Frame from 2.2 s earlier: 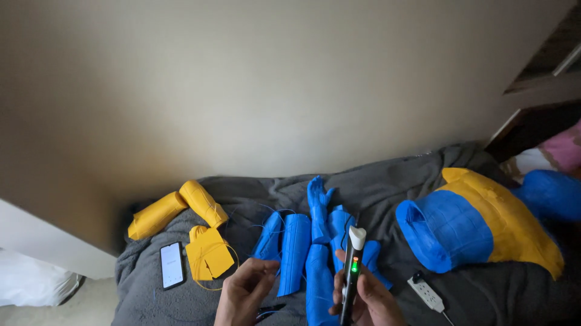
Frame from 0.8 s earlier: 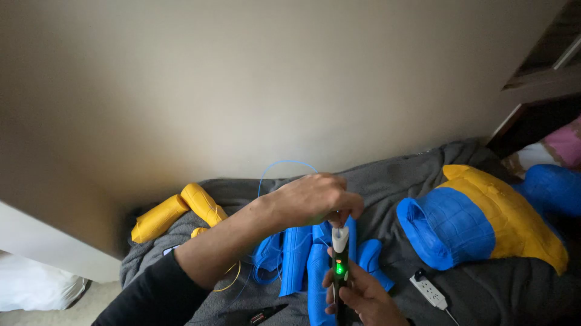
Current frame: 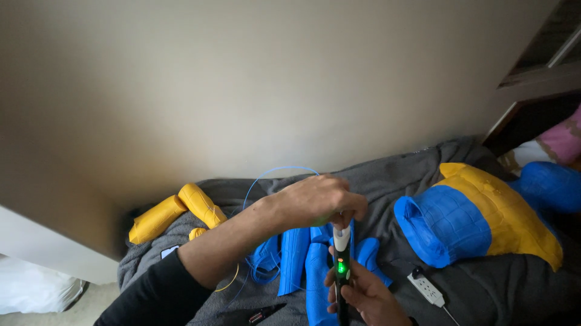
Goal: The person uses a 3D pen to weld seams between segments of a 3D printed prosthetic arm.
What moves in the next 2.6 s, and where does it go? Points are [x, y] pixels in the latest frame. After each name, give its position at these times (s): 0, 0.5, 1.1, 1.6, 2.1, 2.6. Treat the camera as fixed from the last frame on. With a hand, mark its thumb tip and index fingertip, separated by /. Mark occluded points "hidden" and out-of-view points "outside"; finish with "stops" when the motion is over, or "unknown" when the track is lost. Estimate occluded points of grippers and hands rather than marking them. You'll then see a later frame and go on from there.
left hand: [346, 224]/[355, 217] [350, 225]/[356, 219] [351, 227]/[358, 219] [341, 200]/[345, 204] [340, 205]/[345, 208] [346, 209]/[349, 213]

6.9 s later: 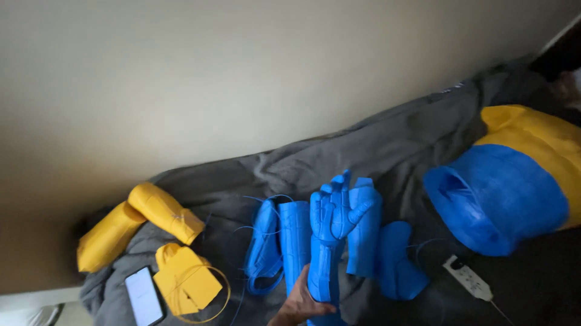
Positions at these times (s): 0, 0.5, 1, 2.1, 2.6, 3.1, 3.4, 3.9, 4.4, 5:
blue 3D printed arm with hand: [324, 285] [304, 290] [322, 297] outside outside outside hidden hidden hidden hidden
left hand: [332, 311]/[310, 264] [319, 309]/[290, 261] [339, 321]/[303, 263] unknown

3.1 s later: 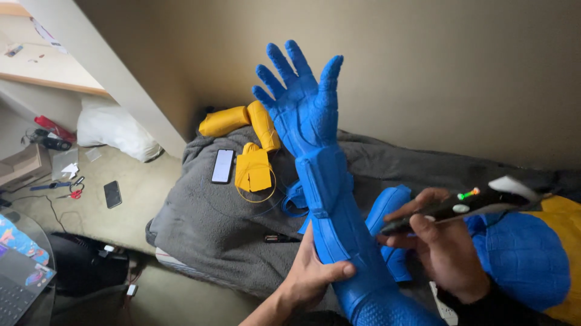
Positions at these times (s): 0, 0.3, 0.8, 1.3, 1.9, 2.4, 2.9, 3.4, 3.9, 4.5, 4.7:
black and white 3D pen: [461, 206] [499, 179] [466, 229] [464, 240] [459, 224] [453, 225] [455, 232] [453, 237] [452, 240] stops
blue 3D printed arm with hand: [350, 249] [337, 243] [336, 244] [332, 235] [333, 235] [330, 237] [334, 238] [335, 241] stops
blue filament strand: hidden hidden hidden [450, 180] [413, 164] [384, 151] [394, 159] [404, 166] [408, 193] [407, 178] [406, 172]
left hand: [349, 268]/[337, 209] [332, 257]/[330, 208] [330, 259]/[328, 204] [322, 243]/[322, 191] [317, 233]/[318, 193] [316, 235]/[315, 192] [320, 236]/[320, 197] [323, 240]/[321, 197] [324, 241]/[323, 201] stops
right hand: [419, 216]/[415, 202] [451, 192]/[444, 175] [412, 227]/[416, 208] [411, 239]/[416, 222] [405, 233]/[409, 218] [396, 233]/[404, 218] [396, 234]/[405, 223] [394, 241]/[403, 231] [391, 245]/[401, 235] [393, 248]/[402, 237] [393, 249]/[402, 238]

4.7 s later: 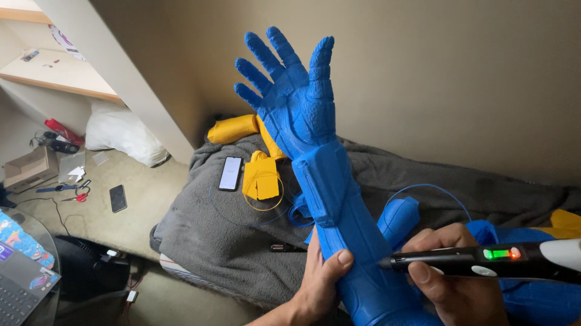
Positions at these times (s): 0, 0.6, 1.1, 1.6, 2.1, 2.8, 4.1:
black and white 3D pen: [482, 262] [480, 265] [481, 268] [484, 274] [484, 281] [486, 281] [492, 295]
blue 3D printed arm with hand: [357, 257] [357, 259] [358, 260] [360, 263] [362, 264] [363, 265] [367, 267]
blue filament strand: [428, 186] [425, 217] [430, 210] [438, 200] [426, 217] [437, 217] [435, 229]
left hand: [345, 255]/[342, 213] [344, 257]/[341, 212] [345, 258]/[341, 212] [348, 260]/[345, 214] [352, 261]/[346, 213] [352, 262]/[348, 216] [355, 266]/[352, 215]
right hand: [416, 266]/[424, 254] [410, 270]/[421, 258] [411, 273]/[420, 260] [413, 279]/[420, 263] [414, 287]/[423, 266] [414, 287]/[423, 267] [416, 299]/[426, 275]

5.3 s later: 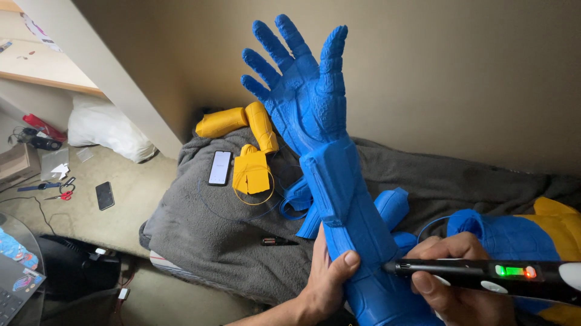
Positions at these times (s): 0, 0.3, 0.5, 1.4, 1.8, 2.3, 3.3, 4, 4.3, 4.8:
black and white 3D pen: [493, 276] [493, 279] [493, 279] [492, 282] [494, 282] [494, 288] [500, 288] [508, 297] [508, 299] [484, 261]
blue filament strand: [434, 221] [433, 223] [433, 223] [433, 222] [434, 222] [433, 223] [431, 227] [436, 229] [436, 229] [512, 196]
right hand: [419, 274]/[429, 259] [417, 277]/[430, 261] [418, 279]/[429, 264] [417, 287]/[427, 265] [419, 288]/[428, 265] [418, 292]/[427, 265] [422, 283]/[435, 265] [429, 281]/[442, 267] [426, 281]/[444, 267] [398, 262]/[414, 250]

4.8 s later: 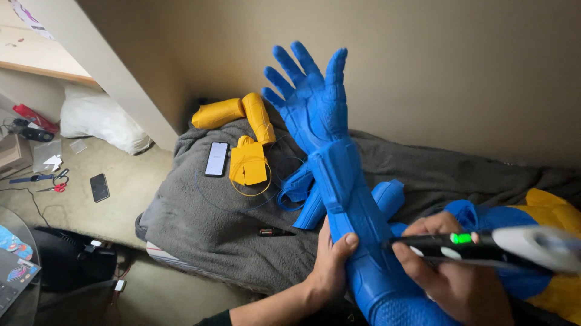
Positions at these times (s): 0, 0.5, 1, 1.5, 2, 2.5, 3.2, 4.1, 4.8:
black and white 3D pen: [481, 248] [519, 142] [528, 182] [531, 185] [533, 192] [531, 198] [529, 203] stops
blue 3D printed arm with hand: [365, 241] [385, 150] [386, 144] [383, 144] [383, 145] [384, 147] [386, 149] stops
blue filament strand: [510, 184] outside outside [569, 244] outside [573, 293] hidden hidden hidden
left hand: [351, 237]/[352, 201] [375, 133]/[392, 123] [378, 122]/[399, 108] [378, 121]/[396, 95] [376, 122]/[390, 92] [378, 124]/[396, 89] [379, 128]/[396, 90] [382, 128]/[401, 90] [384, 129]/[400, 88]
right hand: [397, 250]/[413, 239] [414, 150]/[433, 149] [440, 155]/[458, 153] [447, 153]/[461, 157] [447, 157]/[466, 162] [447, 161]/[468, 164] [443, 163]/[470, 168] [436, 164]/[463, 168] [441, 166]/[467, 169]

